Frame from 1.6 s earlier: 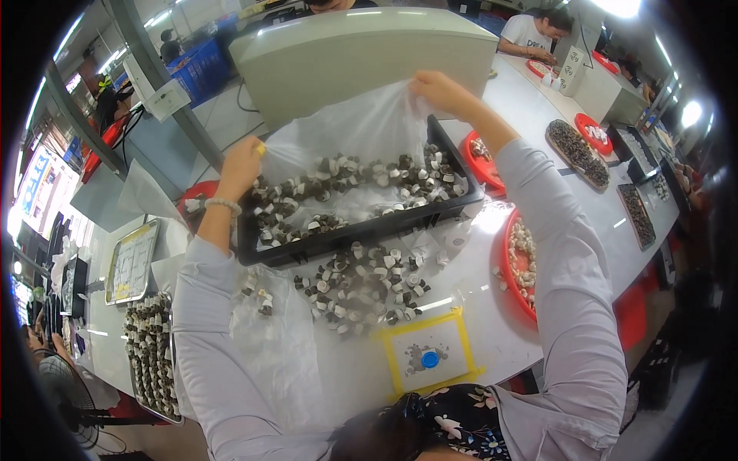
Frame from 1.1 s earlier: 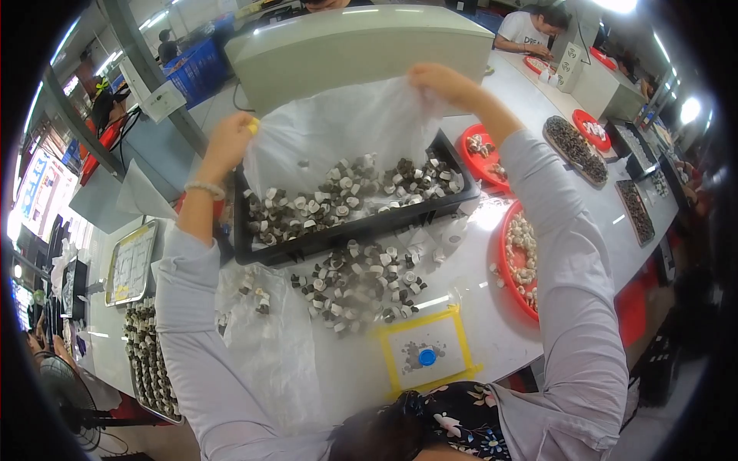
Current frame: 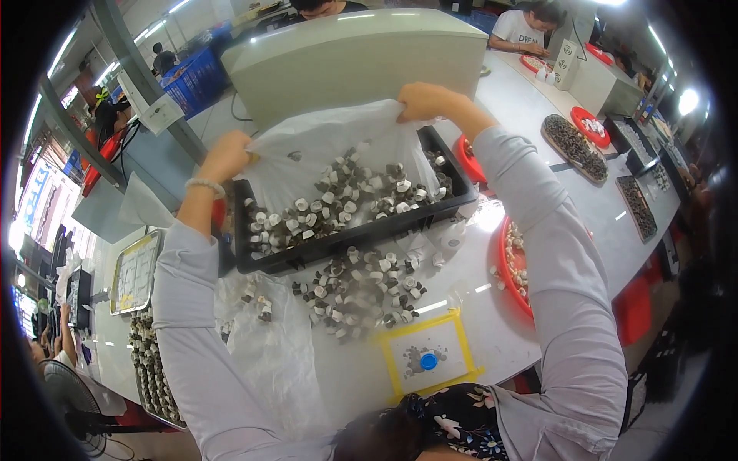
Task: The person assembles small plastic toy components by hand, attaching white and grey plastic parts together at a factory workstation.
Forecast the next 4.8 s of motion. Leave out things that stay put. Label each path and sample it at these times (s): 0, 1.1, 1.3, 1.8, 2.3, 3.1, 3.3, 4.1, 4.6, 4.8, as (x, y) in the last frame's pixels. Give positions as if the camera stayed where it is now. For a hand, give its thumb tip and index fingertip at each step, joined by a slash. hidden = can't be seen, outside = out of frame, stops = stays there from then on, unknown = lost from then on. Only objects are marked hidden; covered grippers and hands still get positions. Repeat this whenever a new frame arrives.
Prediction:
translucent white plastic sheet: (332, 141) (291, 104) (244, 170) (220, 242) (168, 241) (229, 240) (237, 237) (215, 245) stops
left hand: (254, 157)/(251, 156) (191, 145)/(196, 135) (177, 227)/(183, 208) (216, 229)/(184, 194) (113, 222)/(113, 223) (223, 218)/(216, 200) (236, 196)/(238, 187) (334, 345)/(339, 326) (413, 325)/(422, 304) (408, 307)/(414, 290)
right hand: (404, 120)/(407, 112) (398, 68)/(401, 50) (380, 114)/(377, 98) (261, 125)/(236, 124) (238, 221)/(234, 217) (222, 184)/(223, 181) (225, 202)/(229, 199) (414, 213)/(403, 187) (554, 269)/(568, 243) (543, 252)/(561, 226)

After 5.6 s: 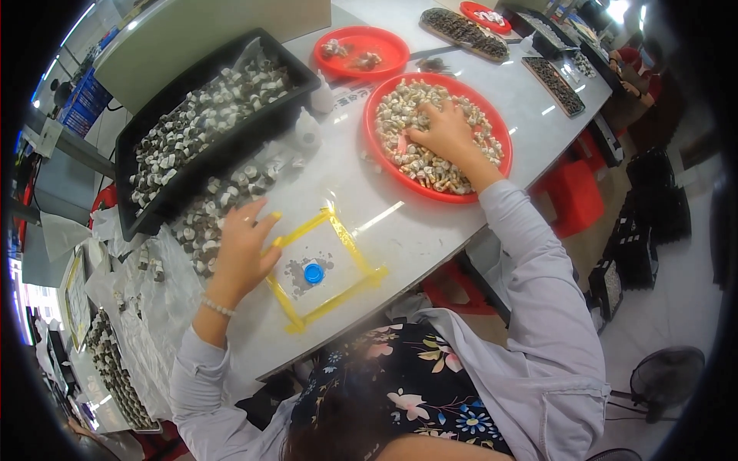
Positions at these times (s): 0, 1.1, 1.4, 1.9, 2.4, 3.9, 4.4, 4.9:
first handful of cream toy parts: (438, 121) (365, 172) (365, 172) (365, 172) hidden hidden hidden hidden
second handful of cream toy parts: hidden (436, 120) (443, 118) (447, 106) (355, 192) (356, 182) stops
grey and white toy body: hidden hidden hidden (230, 272) (233, 281) (253, 284) (246, 286) (256, 282)
left hand: (275, 245)/(277, 219) (285, 239)/(276, 216) (248, 306)/(230, 289) (243, 287)/(233, 269) (245, 287)/(232, 271) (252, 289)/(248, 268) (246, 293)/(252, 268) (256, 291)/(256, 262)
right hand: (416, 132)/(425, 110) (435, 128)/(437, 107) (438, 125)/(442, 105) (431, 110)/(437, 98) (352, 207)/(344, 183) (331, 277)/(315, 267) (328, 280)/(316, 273) (328, 277)/(320, 273)

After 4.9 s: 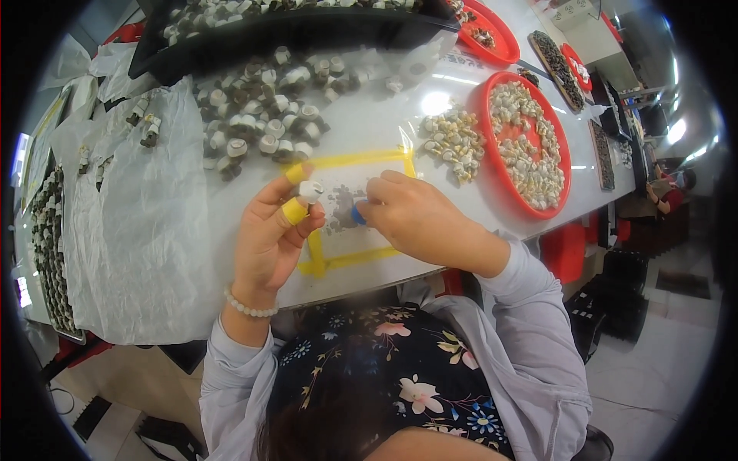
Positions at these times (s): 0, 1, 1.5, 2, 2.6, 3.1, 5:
grey and white toy body: (308, 192) (350, 207) (348, 214) (311, 285) (136, 145) stops
small cream toy head: (369, 209) (371, 201) (364, 210) (336, 268) (145, 132) stops
white glue squeeze bottle: (417, 66) (417, 66) (417, 66) (417, 66) (417, 66) (417, 66) (407, 211)
left hand: (296, 204)/(306, 166) (337, 221)/(338, 200) (337, 223)/(339, 209) (307, 302)/(288, 277) (140, 155)/(129, 147) (175, 222)/(150, 192) (280, 258)/(273, 240)
right hand: (380, 222)/(372, 214) (377, 216)/(368, 192) (374, 222)/(361, 200) (401, 192)/(387, 159) (395, 180)/(388, 162) (427, 71)/(442, 47) (416, 223)/(428, 199)

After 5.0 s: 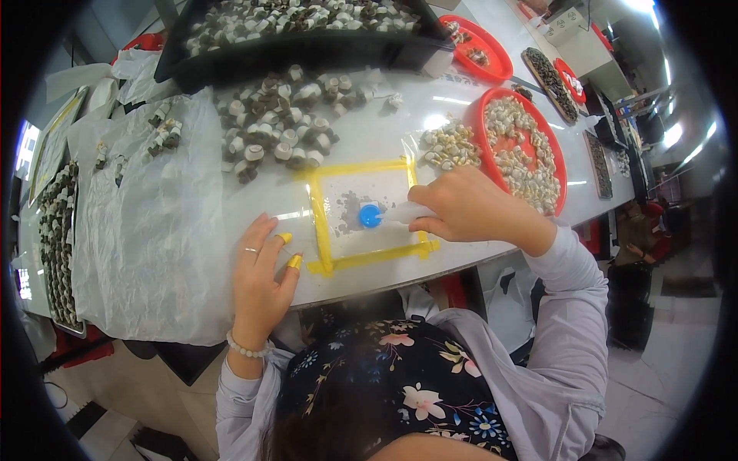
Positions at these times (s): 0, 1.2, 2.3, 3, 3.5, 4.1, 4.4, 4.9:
white glue squeeze bottle: (409, 212) (420, 83) stops
grey and white toy body: hidden hidden (248, 159) (294, 230) (328, 236) (343, 243) (347, 247) (349, 246)
small cream toy head: hidden hidden (479, 187) (458, 182) (409, 208) (388, 214) (371, 216) (370, 217)
left hand: (289, 261)/(283, 242) (153, 160)/(147, 143) (238, 171)/(238, 139) (287, 247)/(284, 215) (313, 252)/(315, 222) (326, 251)/(334, 232) (339, 260)/(336, 237) (343, 263)/(339, 238)
right hand: (418, 227)/(429, 204) (432, 93)/(444, 71) (485, 198)/(486, 185) (454, 188)/(457, 172) (416, 218)/(409, 197) (398, 222)/(390, 204) (381, 224)/(371, 210) (382, 224)/(371, 210)

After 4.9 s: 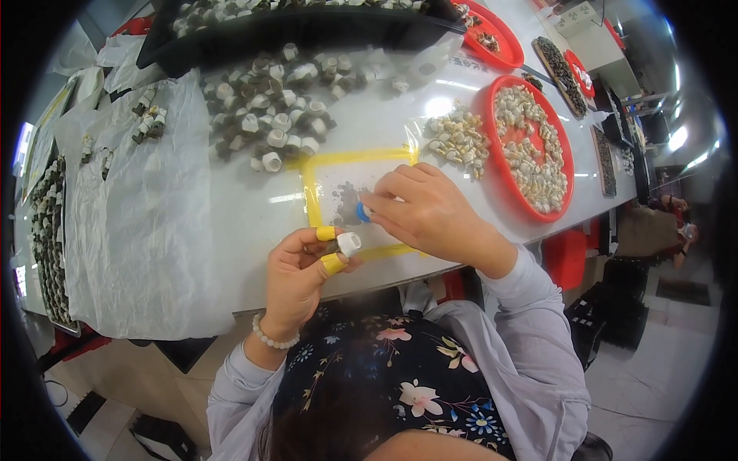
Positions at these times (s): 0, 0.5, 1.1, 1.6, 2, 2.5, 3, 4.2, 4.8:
grey and white toy body: (346, 243) (347, 244) (351, 244) (351, 244) (156, 233) (140, 156) stops
small cream toy head: (369, 211) (372, 209) (364, 240) (364, 238) (171, 208) (144, 144) stops
grey and white toy body: hidden hidden hidden hidden hidden hidden (274, 158) (303, 237) (344, 242)
small cream toy head: hidden hidden hidden hidden (457, 158) (426, 181) (419, 199) (365, 208) (370, 208)
left hand: (339, 259)/(335, 232) (340, 258)/(337, 233) (341, 256)/(338, 236) (344, 258)/(340, 240) (162, 255)/(137, 229) (146, 174)/(136, 148) (265, 180)/(275, 150) (302, 247)/(295, 218) (336, 254)/(335, 226)
right hand: (382, 218)/(370, 202) (387, 215)/(371, 198) (375, 247)/(356, 226) (379, 249)/(362, 224) (464, 165)/(462, 150) (436, 190)/(432, 170) (431, 212)/(427, 192) (381, 215)/(366, 204) (384, 215)/(369, 199)

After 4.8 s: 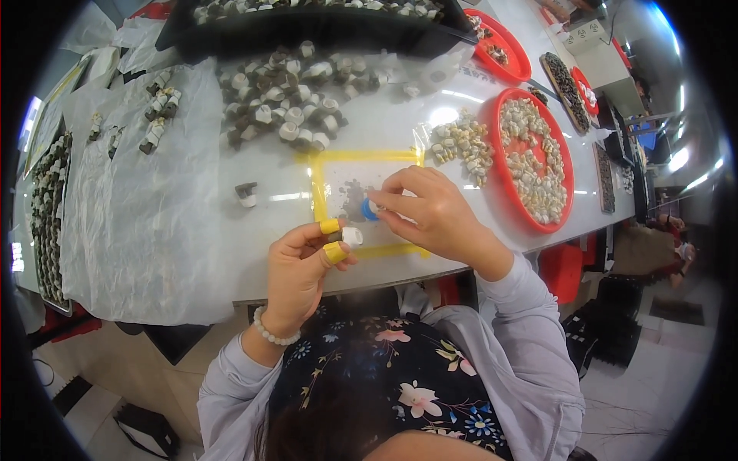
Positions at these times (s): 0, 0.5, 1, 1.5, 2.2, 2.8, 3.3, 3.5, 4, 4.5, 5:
grey and white toy body: (348, 237) (346, 239) (350, 242) (347, 240) (288, 228) (339, 252) (348, 259) (353, 262) (377, 254) (360, 262) (365, 269)
small cream toy head: (376, 205) (378, 215) (361, 237) (359, 236) (290, 209) (352, 241) (364, 255) (368, 262) (400, 252) (381, 256) (380, 271)
small cream toy head: hidden hidden hidden hidden (437, 154) (418, 182) stops
left hand: (340, 248)/(340, 221) (343, 252)/(336, 231) (344, 252)/(338, 235) (343, 247)/(334, 234) (264, 228)/(289, 213) (308, 235)/(346, 243) (343, 269)/(347, 247) (345, 272)/(351, 254) (365, 261)/(372, 253) (346, 276)/(358, 254) (356, 281)/(360, 259)
right hand: (389, 213)/(376, 197) (389, 226)/(374, 202) (373, 245)/(357, 224) (373, 247)/(357, 223) (449, 158)/(447, 148) (387, 243)/(368, 204) (374, 267)/(359, 243) (376, 270)/(360, 252) (387, 260)/(380, 243) (383, 260)/(371, 243) (390, 278)/(381, 259)

